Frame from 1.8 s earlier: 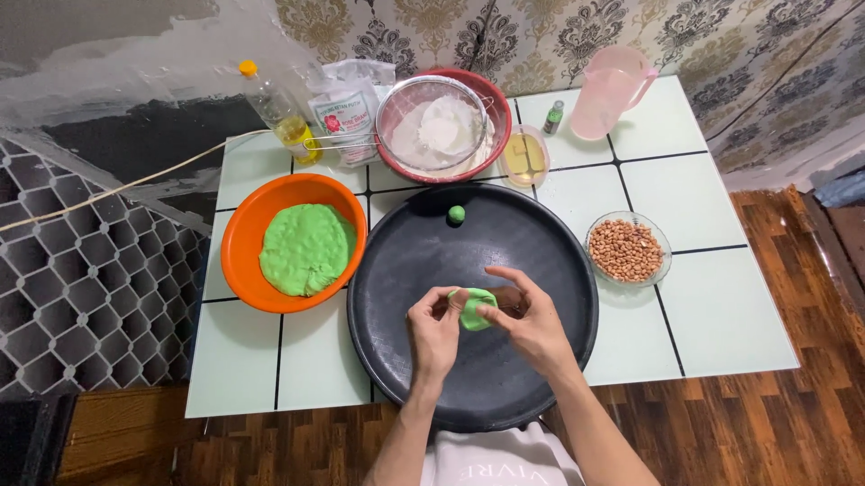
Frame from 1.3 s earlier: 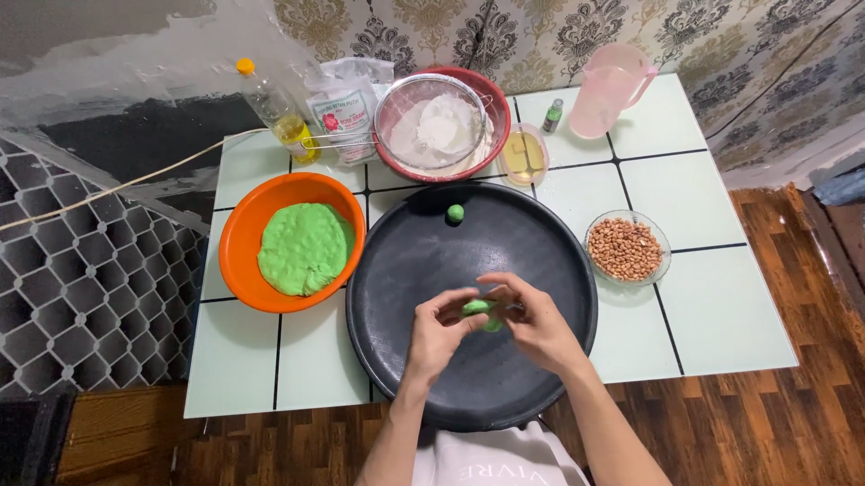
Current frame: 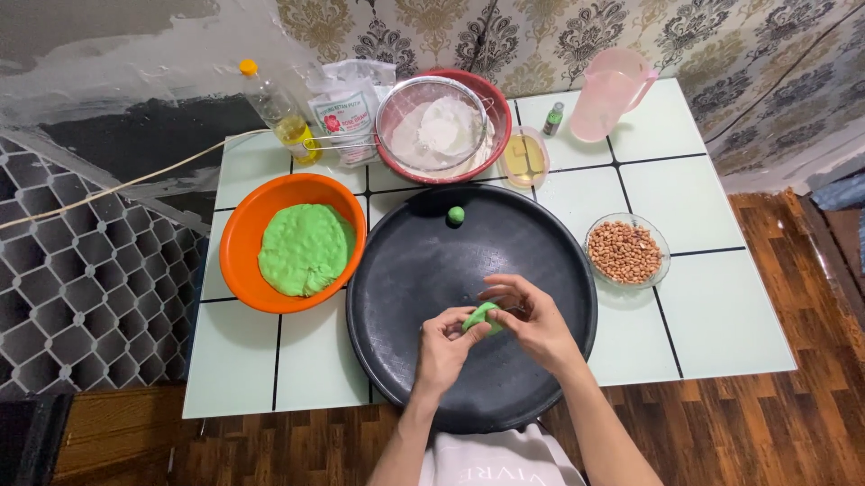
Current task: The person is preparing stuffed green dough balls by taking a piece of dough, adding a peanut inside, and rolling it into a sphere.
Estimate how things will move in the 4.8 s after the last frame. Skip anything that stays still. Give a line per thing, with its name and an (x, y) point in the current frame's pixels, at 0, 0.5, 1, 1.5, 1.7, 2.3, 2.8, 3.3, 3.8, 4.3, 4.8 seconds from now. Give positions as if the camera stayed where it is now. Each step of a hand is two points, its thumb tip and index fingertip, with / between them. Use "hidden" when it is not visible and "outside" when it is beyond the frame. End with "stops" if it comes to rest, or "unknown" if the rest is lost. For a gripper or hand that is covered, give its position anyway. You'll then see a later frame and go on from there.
green dough piece: (481, 317) (482, 313) (458, 304) (463, 310) (472, 306) (482, 313) (485, 319) (490, 313) (488, 312) (483, 308) (489, 316)
left hand: (492, 323)/(489, 318) (457, 304)/(471, 308) (461, 297)/(470, 300) (460, 300)/(465, 294) (469, 300)/(473, 291) (480, 310)/(467, 293) (480, 303)/(479, 303) (497, 331)/(482, 297) (476, 311)/(462, 304) (468, 304)/(467, 290) (477, 315)/(469, 291)
right hand: (486, 315)/(480, 280) (495, 305)/(503, 279) (480, 314)/(489, 278) (469, 317)/(478, 284) (480, 309)/(495, 277) (494, 312)/(486, 279) (491, 318)/(491, 278) (505, 300)/(502, 271) (502, 309)/(493, 278) (499, 303)/(505, 273) (503, 312)/(494, 280)

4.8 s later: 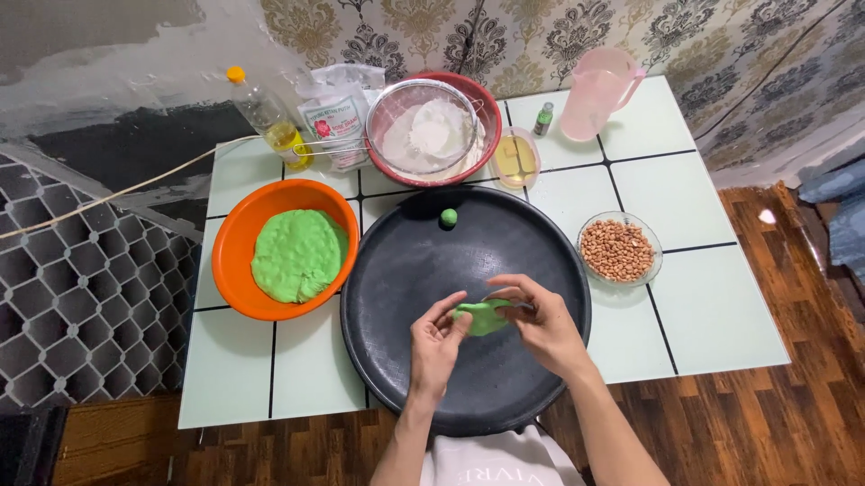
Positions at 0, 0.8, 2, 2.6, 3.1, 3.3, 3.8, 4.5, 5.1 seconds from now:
green dough piece: (481, 317) (480, 312) (473, 307) (475, 310) (471, 321) (447, 338) (443, 326) (446, 322) (469, 330)
left hand: (469, 316)/(461, 292) (481, 308)/(475, 305) (470, 310)/(470, 290) (464, 309)/(468, 294) (414, 293)/(463, 282) (391, 303)/(464, 271) (377, 295)/(442, 256) (383, 293)/(447, 254) (432, 286)/(477, 270)
right hand: (495, 313)/(485, 281) (488, 307)/(491, 271) (481, 309)/(496, 272) (490, 302)/(500, 274) (471, 315)/(461, 281) (456, 324)/(449, 298) (462, 379)/(437, 348) (454, 379)/(437, 336) (626, 281)/(628, 270)

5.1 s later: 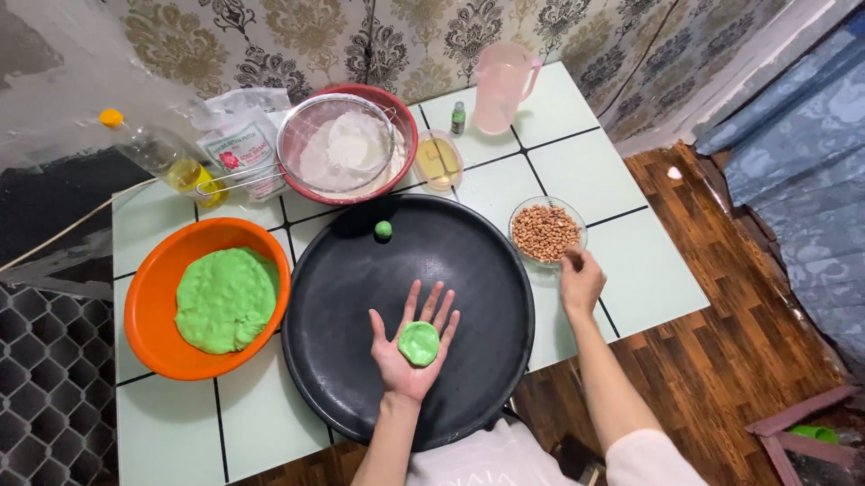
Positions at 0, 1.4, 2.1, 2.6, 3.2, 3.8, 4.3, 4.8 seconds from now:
green dough piece: (419, 343) (422, 338) (398, 335) (396, 344) (395, 345) (398, 349) (395, 342) (355, 343)
pinch of peanuts: hidden (545, 234) (475, 286) (396, 347) (397, 345) (395, 344) (394, 344) (354, 345)
left hand: (372, 307)/(417, 281) (383, 303)/(420, 281) (348, 309)/(390, 270) (343, 319)/(383, 279) (338, 319)/(382, 277) (348, 316)/(391, 277) (334, 319)/(378, 279) (298, 334)/(332, 293)
right hand: (561, 260)/(561, 250) (543, 245)/(536, 233) (418, 345)/(399, 342) (404, 341)/(399, 336) (407, 336)/(389, 322) (419, 346)/(389, 339) (408, 334)/(400, 328) (491, 322)/(484, 309)

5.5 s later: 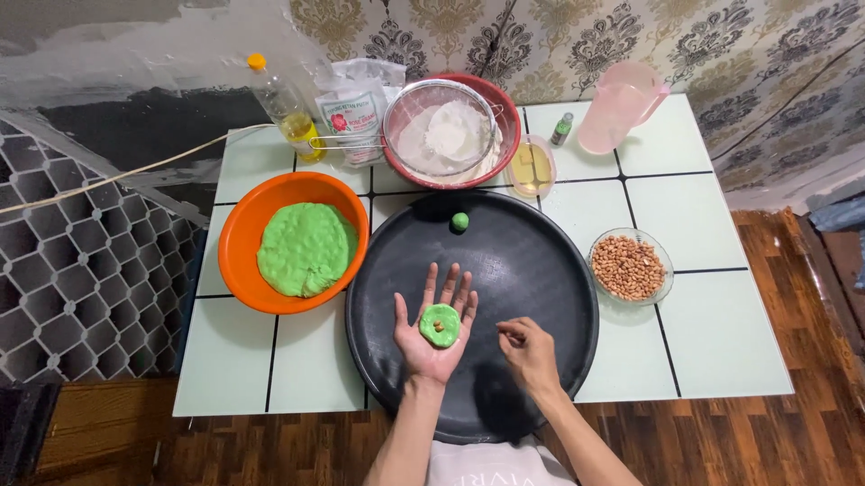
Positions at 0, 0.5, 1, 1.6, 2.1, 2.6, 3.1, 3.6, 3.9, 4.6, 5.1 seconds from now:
green dough piece: (439, 325) (451, 329) (454, 326) (452, 327) (456, 327) (460, 338) (455, 331) (457, 326) (466, 324) (460, 329) (461, 330)
pinch of peanuts: (438, 325) (452, 332) (452, 329) (450, 327) (456, 330) hidden hidden hidden hidden hidden hidden
single peanut: (503, 332) (456, 330) hidden hidden hidden hidden hidden hidden hidden hidden hidden
left hand: (399, 291)/(435, 264) (415, 292)/(454, 265) (415, 291)/(453, 264) (406, 289)/(449, 261) (410, 291)/(461, 264) (421, 291)/(476, 267) (419, 285)/(466, 261) (422, 283)/(464, 259) (438, 293)/(472, 264) (434, 286)/(462, 264) (431, 284)/(476, 269)
right hand: (501, 337)/(494, 330) (464, 335)/(462, 322) (474, 343)/(455, 319) (470, 356)/(465, 343) (466, 343)/(466, 331) (467, 338)/(466, 325) (463, 342)/(459, 314) (476, 335)/(479, 317) (477, 337)/(478, 306) (477, 333)/(460, 312) (466, 343)/(457, 331)

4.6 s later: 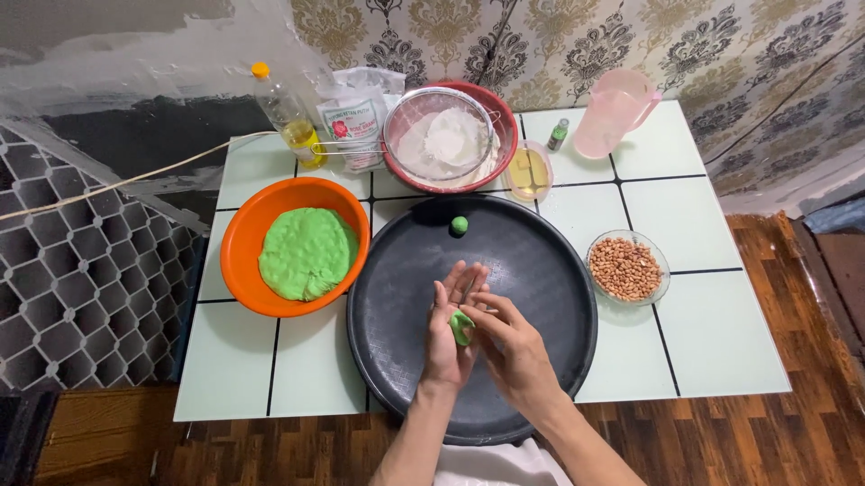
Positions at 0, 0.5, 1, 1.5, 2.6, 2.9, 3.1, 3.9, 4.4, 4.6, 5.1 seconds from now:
green dough piece: (461, 327) (462, 327) (462, 331) (467, 329) (456, 312) (444, 318) (436, 320) (439, 320) (456, 324) stops
left hand: (435, 284)/(463, 263) (432, 283)/(476, 268) (434, 287)/(480, 270) (446, 277)/(500, 273) (409, 273)/(458, 249) (412, 273)/(463, 259) (403, 275)/(452, 262) (408, 269)/(463, 257) (430, 267)/(496, 272) (427, 269)/(486, 265) (421, 274)/(470, 258)
right hand: (478, 331)/(461, 310) (467, 339)/(459, 328) (483, 330)/(470, 321) (482, 335)/(475, 322) (468, 313)/(471, 292) (459, 326)/(444, 319) (443, 332)/(439, 310) (464, 326)/(451, 312) (473, 326)/(454, 313) (478, 325)/(460, 305) (483, 330)/(478, 305)

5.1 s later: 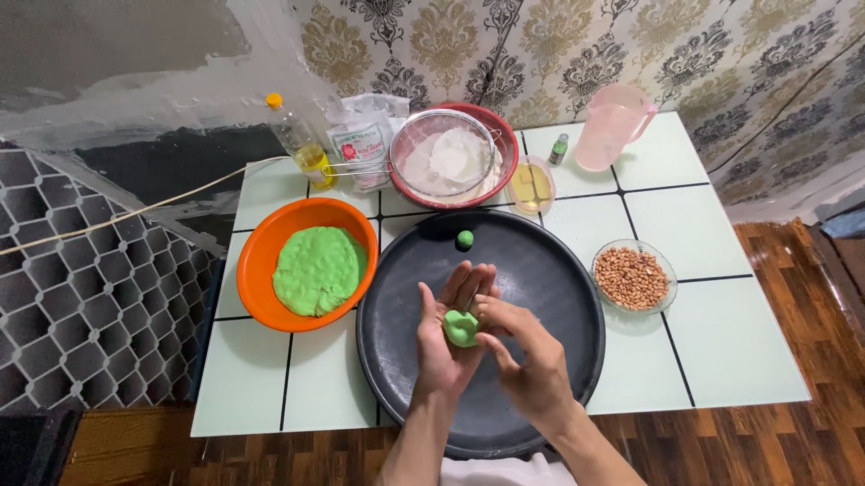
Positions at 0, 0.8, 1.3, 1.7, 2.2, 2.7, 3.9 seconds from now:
left hand: (424, 284)/(471, 268) (443, 282)/(493, 267) (448, 288)/(496, 267) (428, 282)/(480, 265) (411, 292)/(465, 265) (435, 302)/(489, 272) (432, 291)/(488, 268)
right hand: (484, 338)/(478, 312) (471, 336)/(472, 319) (475, 329)/(477, 313) (481, 347)/(485, 312) (486, 343)/(495, 316) (485, 335)/(487, 312) (474, 334)/(478, 314)

